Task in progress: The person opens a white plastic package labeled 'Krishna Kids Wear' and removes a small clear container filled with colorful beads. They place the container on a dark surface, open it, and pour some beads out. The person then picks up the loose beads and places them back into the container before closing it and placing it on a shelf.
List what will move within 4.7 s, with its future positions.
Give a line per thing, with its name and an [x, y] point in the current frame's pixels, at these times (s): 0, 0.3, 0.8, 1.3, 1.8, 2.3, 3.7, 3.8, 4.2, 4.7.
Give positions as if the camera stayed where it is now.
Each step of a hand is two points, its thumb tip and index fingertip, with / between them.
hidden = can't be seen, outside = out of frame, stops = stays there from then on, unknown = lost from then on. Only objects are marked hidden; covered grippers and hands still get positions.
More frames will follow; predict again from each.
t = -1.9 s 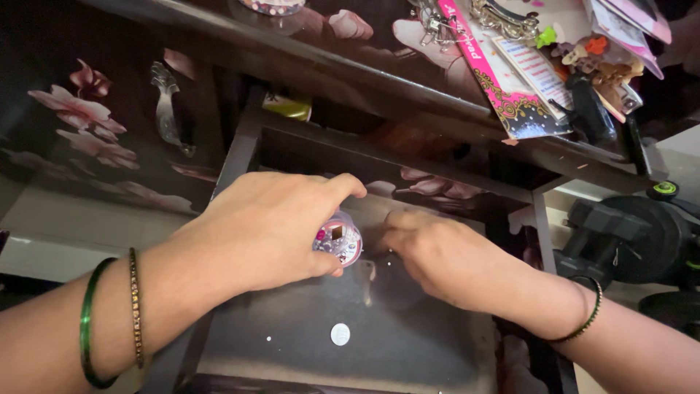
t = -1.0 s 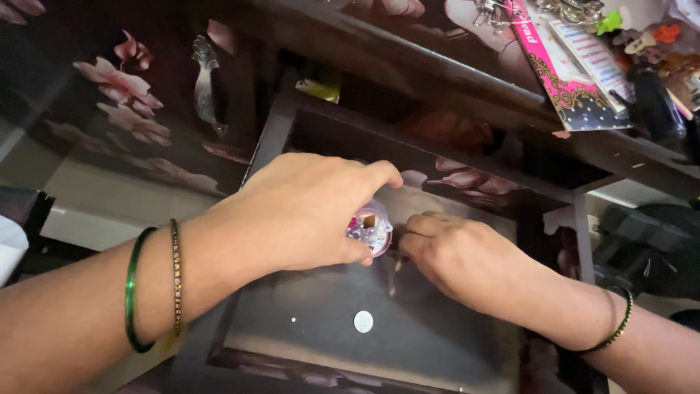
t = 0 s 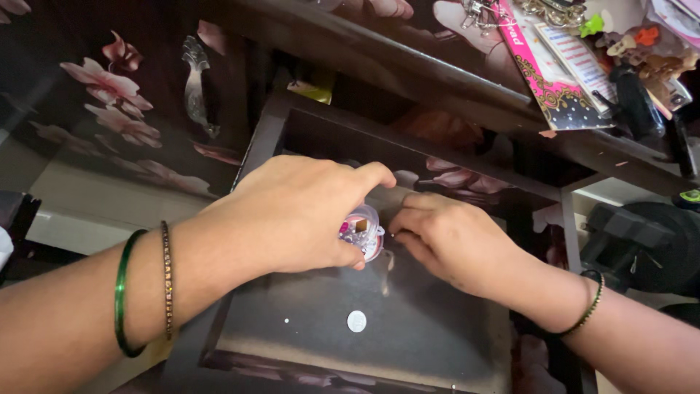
small round clear bead container: [359, 233] [359, 236] [355, 240] [342, 249] [362, 229] [379, 224] [347, 252] [347, 249] [351, 249] [352, 235]
left hand: [355, 268]/[383, 185] [355, 269]/[384, 184] [347, 277]/[367, 207] [329, 289]/[343, 238] [356, 258]/[373, 204] [374, 249]/[398, 158] [330, 277]/[375, 233] [333, 276]/[378, 230] [340, 272]/[371, 230] [338, 251]/[347, 229]
right hand: [407, 244]/[399, 233] [398, 248]/[399, 236] [395, 235]/[389, 224] [411, 240]/[415, 229] [393, 228]/[393, 214] [407, 245]/[389, 216] [459, 393]/[437, 372] [453, 391]/[436, 372] [404, 307]/[410, 288] [409, 352]/[393, 334]

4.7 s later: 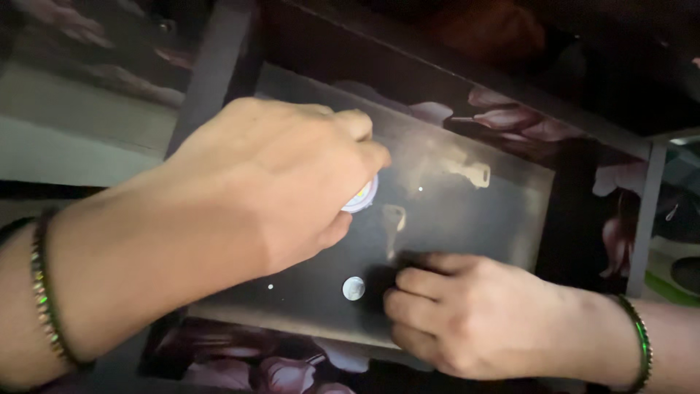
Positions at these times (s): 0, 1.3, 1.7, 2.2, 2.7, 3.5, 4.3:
small round clear bead container: [359, 194] [362, 185] [358, 183] [363, 169] [367, 173] [365, 185] [338, 208]
left hand: [338, 215]/[351, 184] [331, 203]/[343, 183] [336, 209]/[345, 178] [349, 210]/[370, 152] [362, 226]/[381, 148] [353, 242]/[369, 174] [312, 237]/[325, 199]
right hand: [423, 345]/[406, 321] [398, 206]/[380, 205] [399, 196]/[377, 183] [403, 194]/[379, 174] [405, 169]/[397, 160] [399, 176]/[396, 167] [355, 215]/[367, 198]

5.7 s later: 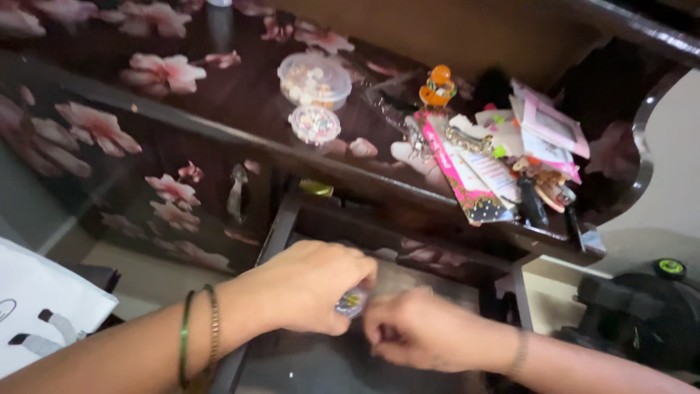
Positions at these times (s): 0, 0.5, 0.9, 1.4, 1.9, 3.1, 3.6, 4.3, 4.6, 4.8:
small round clear bead container: [350, 302] [380, 145] stops
left hand: [344, 320]/[365, 284] [378, 193]/[383, 147] [324, 297]/[348, 277] [337, 302]/[342, 283] [335, 292]/[349, 264] [367, 313]/[393, 293] [375, 296]/[371, 295] [377, 286]/[377, 277] [435, 296]/[425, 301] [522, 351]/[540, 357]
right hand: [381, 348]/[381, 337] [395, 193]/[393, 178] [373, 338]/[342, 328] [377, 353]/[354, 339] [365, 325]/[345, 316] [414, 286]/[418, 282] [417, 276]/[420, 271] [423, 273]/[428, 270] [485, 312]/[487, 302] [563, 364]/[559, 342]

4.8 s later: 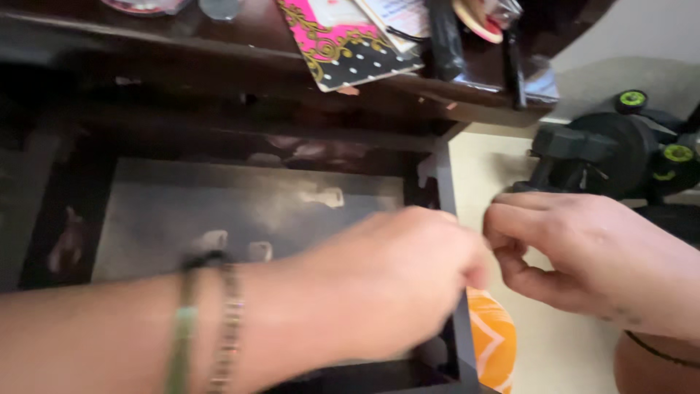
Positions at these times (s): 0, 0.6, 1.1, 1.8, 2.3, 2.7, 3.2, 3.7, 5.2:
left hand: [448, 285]/[472, 285] [389, 341]/[387, 339] [380, 350]/[371, 349] [410, 335]/[398, 335] [405, 335]/[391, 338] [406, 326]/[406, 330] [421, 345]/[421, 333] [402, 333]/[404, 330] [405, 331]/[402, 327]
right hand: [504, 273]/[500, 247] [444, 247]/[443, 233] [360, 267]/[358, 244] [356, 262]/[360, 237] [353, 265]/[360, 239] [353, 263]/[362, 237] [355, 264]/[365, 240] [359, 261]/[377, 241] [352, 260]/[389, 248]

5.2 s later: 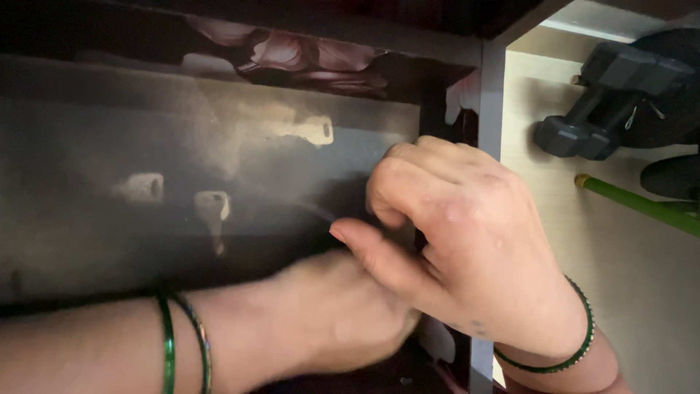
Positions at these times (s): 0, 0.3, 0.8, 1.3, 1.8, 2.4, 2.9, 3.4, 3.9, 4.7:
left hand: [405, 312]/[400, 303] [401, 315]/[387, 310] [405, 324]/[398, 302] outside unknown
right hand: [345, 233]/[406, 223] [347, 234]/[412, 225] [344, 227]/[412, 216] [385, 232]/[399, 226] outside outside [306, 284]/[266, 185] [224, 297]/[205, 274] [273, 236]/[250, 201] [124, 304]/[39, 176]

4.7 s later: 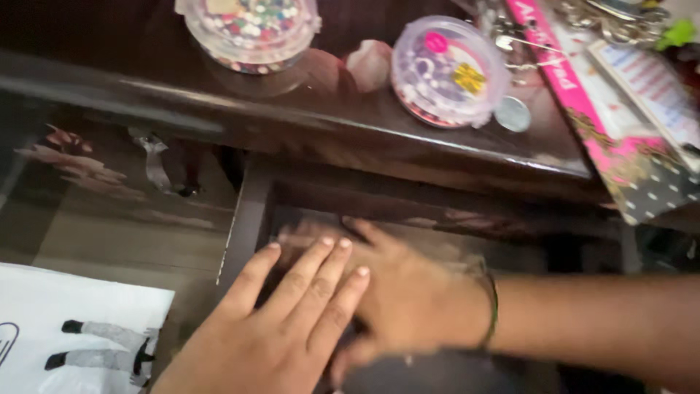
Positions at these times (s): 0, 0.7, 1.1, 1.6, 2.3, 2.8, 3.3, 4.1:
left hand: [334, 343]/[351, 266] outside/[350, 291] outside [472, 347]/[488, 250] [453, 359]/[492, 274] [382, 316]/[394, 225] [391, 320]/[405, 243] [380, 319]/[414, 270]
right hand: [346, 370]/[305, 268] outside/[542, 337] outside [560, 296]/[541, 294] [497, 283]/[484, 258] [439, 383]/[379, 312] [362, 334]/[332, 249] outside

